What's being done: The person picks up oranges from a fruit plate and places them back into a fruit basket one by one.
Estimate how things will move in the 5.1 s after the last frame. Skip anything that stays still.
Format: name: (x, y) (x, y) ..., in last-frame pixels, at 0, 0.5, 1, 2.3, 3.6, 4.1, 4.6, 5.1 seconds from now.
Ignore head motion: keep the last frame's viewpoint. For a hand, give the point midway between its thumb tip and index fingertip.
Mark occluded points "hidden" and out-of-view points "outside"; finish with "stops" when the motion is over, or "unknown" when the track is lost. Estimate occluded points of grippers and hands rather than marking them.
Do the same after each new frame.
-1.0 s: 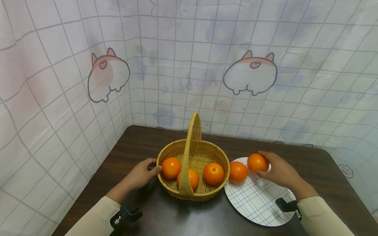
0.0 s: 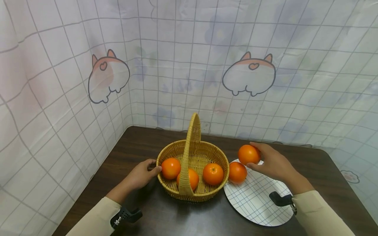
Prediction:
round orange: (249, 155) (243, 153) (236, 151) (224, 153) (184, 155) stops
right hand: (246, 153) (240, 150) (234, 149) (222, 150) (229, 154) (235, 159) (235, 164) (234, 167)

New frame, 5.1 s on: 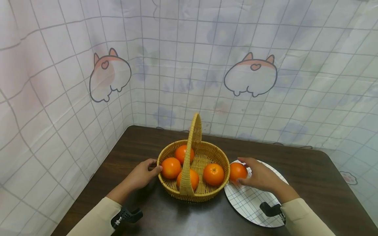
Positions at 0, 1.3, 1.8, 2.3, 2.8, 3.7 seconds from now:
round orange: (238, 172) (242, 162) (240, 155) (236, 152) (231, 148) (221, 150)
right hand: (235, 167) (240, 159) (239, 153) (235, 149) (230, 148) (220, 148)

